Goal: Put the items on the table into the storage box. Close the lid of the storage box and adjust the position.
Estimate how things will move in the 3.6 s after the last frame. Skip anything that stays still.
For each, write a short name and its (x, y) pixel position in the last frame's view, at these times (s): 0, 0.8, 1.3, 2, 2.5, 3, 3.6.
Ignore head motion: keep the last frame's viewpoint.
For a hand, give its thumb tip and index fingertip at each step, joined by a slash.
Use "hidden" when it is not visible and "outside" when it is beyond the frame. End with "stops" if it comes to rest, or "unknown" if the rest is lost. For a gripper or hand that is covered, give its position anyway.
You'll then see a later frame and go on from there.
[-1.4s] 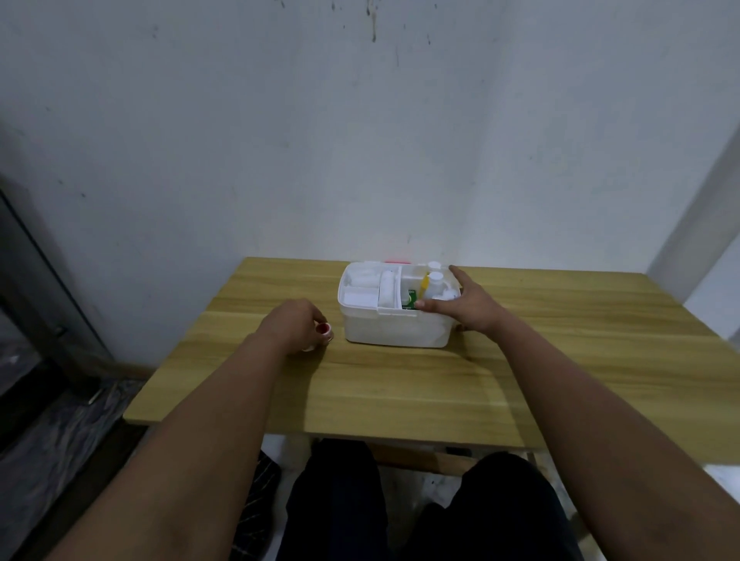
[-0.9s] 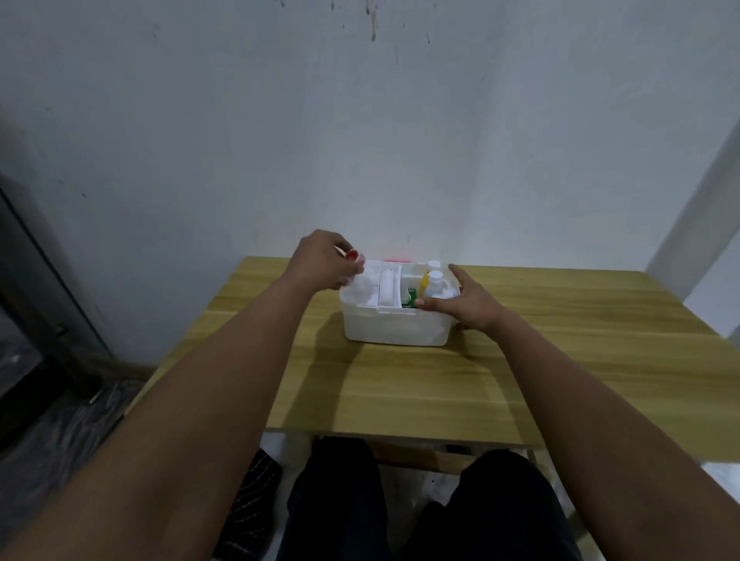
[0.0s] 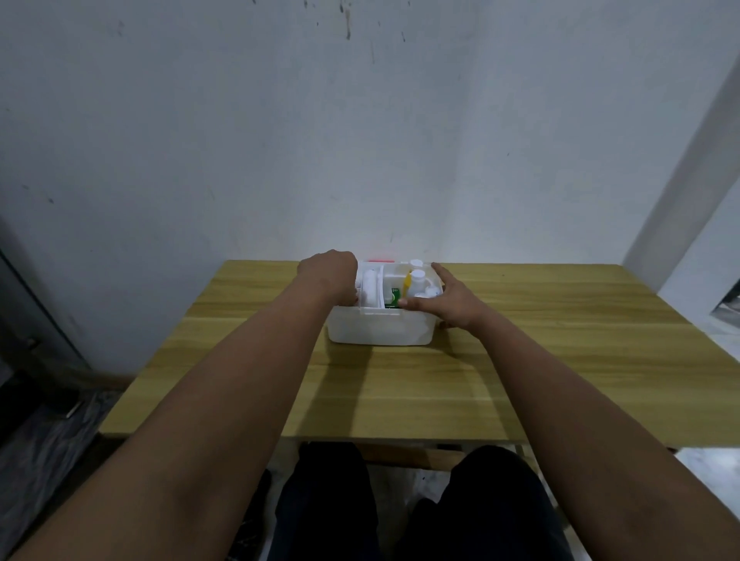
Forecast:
white first aid storage box with clear hinged lid: (382, 308) (382, 309) (382, 306) (381, 307) (381, 309) (384, 289) (390, 258)
left hand: (349, 294)/(340, 287) (343, 241)/(342, 272) (339, 204)/(337, 234) (331, 243)/(330, 259) (340, 279)/(324, 268) (348, 264)/(328, 256) (359, 234)/(343, 231)
right hand: (400, 304)/(434, 264) (426, 243)/(426, 272) (427, 214)/(421, 237) (431, 244)/(428, 278) (395, 293)/(442, 268) (399, 278)/(443, 258) (403, 248)/(439, 237)

